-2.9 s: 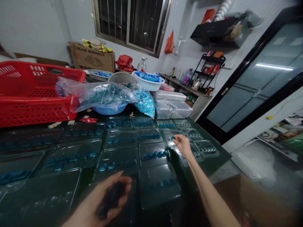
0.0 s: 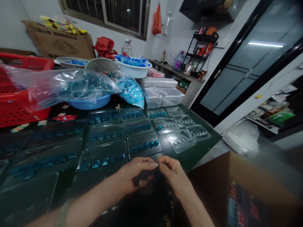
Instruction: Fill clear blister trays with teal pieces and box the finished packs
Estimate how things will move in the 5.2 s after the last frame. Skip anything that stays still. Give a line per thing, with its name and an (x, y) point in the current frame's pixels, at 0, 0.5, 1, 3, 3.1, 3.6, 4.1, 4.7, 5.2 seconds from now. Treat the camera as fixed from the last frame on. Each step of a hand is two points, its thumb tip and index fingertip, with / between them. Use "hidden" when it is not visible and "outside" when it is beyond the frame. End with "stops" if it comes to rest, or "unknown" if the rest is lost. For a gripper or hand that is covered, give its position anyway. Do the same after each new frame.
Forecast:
handful of teal pieces: (143, 177) (157, 156) (152, 149) (151, 150) (150, 151) (151, 148) (149, 150) (147, 153) (150, 158)
teal piece: (158, 164) (168, 147) (166, 137) (164, 127) stops
teal piece: hidden hidden hidden (159, 140) (160, 141) (160, 144) (160, 145) (154, 152) (161, 147)
left hand: (159, 164)/(154, 164) (168, 143)/(167, 148) (160, 138)/(160, 140) (157, 137)/(160, 141) (159, 138)/(161, 141) (161, 145)/(161, 146) (161, 146)/(160, 151) (153, 151)/(155, 158) (162, 144)/(161, 157)
right hand: (159, 162)/(158, 165) (170, 152)/(167, 146) (169, 140)/(167, 136) (163, 139)/(159, 139) (164, 139)/(161, 138) (163, 144)/(162, 139) (164, 148)/(159, 137) (160, 149)/(158, 140) (165, 149)/(165, 146)

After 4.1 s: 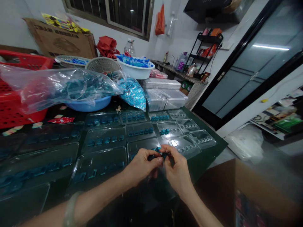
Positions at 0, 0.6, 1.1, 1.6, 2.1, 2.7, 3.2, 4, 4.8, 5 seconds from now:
handful of teal pieces: (151, 161) (149, 165) (153, 172) (153, 170) (151, 167) (154, 179) (149, 186) (142, 176) (144, 177) (145, 182)
teal piece: (164, 156) (158, 164) (165, 158) (172, 129) (170, 130) stops
teal piece: hidden hidden hidden hidden hidden (163, 165) (165, 169) (155, 172) (156, 172) (155, 177)
left hand: (165, 158)/(164, 163) (156, 163)/(158, 172) (167, 155)/(165, 170) (161, 153)/(166, 158) (158, 150)/(165, 151) (167, 153)/(172, 171) (165, 172)/(165, 174) (154, 176)/(156, 174) (153, 175)/(157, 178) (152, 179)/(158, 180)
right hand: (168, 159)/(162, 147) (164, 161)/(162, 150) (169, 161)/(169, 157) (174, 128)/(172, 128) (171, 130)/(171, 126) (167, 169)/(162, 167) (169, 172)/(165, 165) (160, 177)/(156, 181) (160, 176)/(155, 175) (159, 176)/(156, 176)

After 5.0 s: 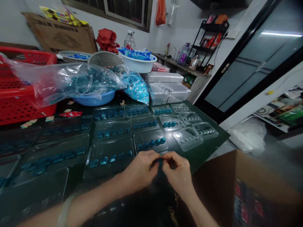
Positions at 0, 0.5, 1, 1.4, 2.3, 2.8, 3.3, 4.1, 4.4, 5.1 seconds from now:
handful of teal pieces: (152, 166) (150, 168) (149, 160) (145, 161) (151, 166) (158, 174) (164, 174) (161, 172) (161, 170) (150, 157)
teal piece: (160, 162) (163, 156) (180, 127) (177, 122) stops
teal piece: hidden hidden hidden hidden hidden (161, 161) (169, 161) (174, 164) (174, 160) (183, 121)
left hand: (159, 163)/(164, 164) (163, 159)/(162, 164) (158, 143)/(164, 153) (153, 144)/(158, 153) (158, 140)/(167, 154) (163, 145)/(173, 163) (169, 147)/(178, 165) (175, 159)/(172, 163) (174, 154)/(170, 160) (160, 144)/(160, 149)
right hand: (165, 161)/(162, 160) (167, 162)/(164, 154) (181, 129)/(180, 127) (177, 121)/(178, 122) (160, 163)/(161, 167) (166, 164)/(162, 163) (174, 163)/(172, 167) (175, 166)/(176, 168) (176, 166)/(174, 160) (183, 119)/(184, 120)

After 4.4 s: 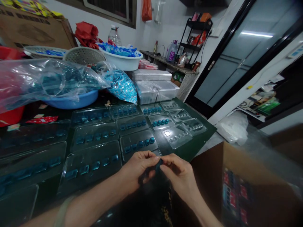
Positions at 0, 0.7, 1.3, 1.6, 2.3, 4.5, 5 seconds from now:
handful of teal pieces: (147, 175) (135, 161) (134, 163) (128, 164) (117, 162) hidden hidden
teal piece: (160, 162) (172, 119) (170, 120) (169, 121) (168, 120) hidden hidden
left hand: (161, 156)/(156, 162) (146, 147)/(147, 151) (145, 149)/(147, 153) (140, 150)/(141, 153) (130, 148)/(131, 151) unknown
right hand: (163, 168)/(160, 163) (172, 118)/(173, 118) (168, 120)/(170, 120) (168, 120)/(170, 121) (167, 117)/(169, 119) outside unknown

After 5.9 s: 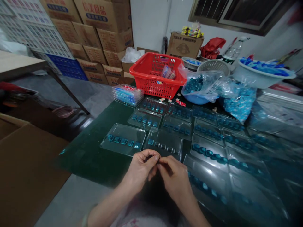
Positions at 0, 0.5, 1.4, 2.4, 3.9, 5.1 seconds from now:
handful of teal pieces: (151, 168) (155, 169) (153, 177) (134, 172) hidden hidden
teal piece: (158, 161) (165, 163) (162, 166) (154, 144) stops
teal piece: hidden hidden hidden hidden (155, 156) (162, 154)
left hand: (159, 155)/(159, 158) (168, 162)/(166, 160) (166, 163)/(165, 167) (142, 157)/(145, 161) (149, 152)/(150, 155) (156, 154)/(159, 158)
right hand: (162, 164)/(157, 164) (169, 168)/(165, 170) (170, 171)/(164, 164) (158, 144)/(153, 142) (160, 163)/(159, 157) (166, 157)/(164, 154)

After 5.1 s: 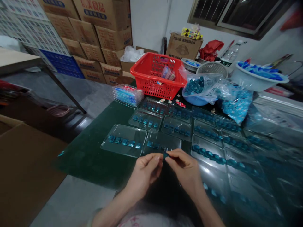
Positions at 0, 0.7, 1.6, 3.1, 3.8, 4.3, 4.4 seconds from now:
handful of teal pieces: hidden (142, 161) (150, 165) (160, 174) (151, 166) (149, 166) (152, 167)
teal piece: (165, 155) (160, 147) (163, 148) stops
teal piece: hidden hidden (157, 165) (169, 167) (168, 149) (169, 151) (169, 151)
left hand: (159, 155)/(162, 159) (145, 152)/(152, 148) (153, 152)/(160, 152) (168, 161)/(168, 167) (156, 160)/(161, 155) (153, 155)/(161, 151) (156, 157)/(163, 153)
right hand: (168, 158)/(166, 155) (162, 147)/(163, 151) (163, 169)/(159, 171) (174, 171)/(171, 167) (173, 150)/(168, 152) (171, 161)/(164, 151) (164, 171)/(159, 163)

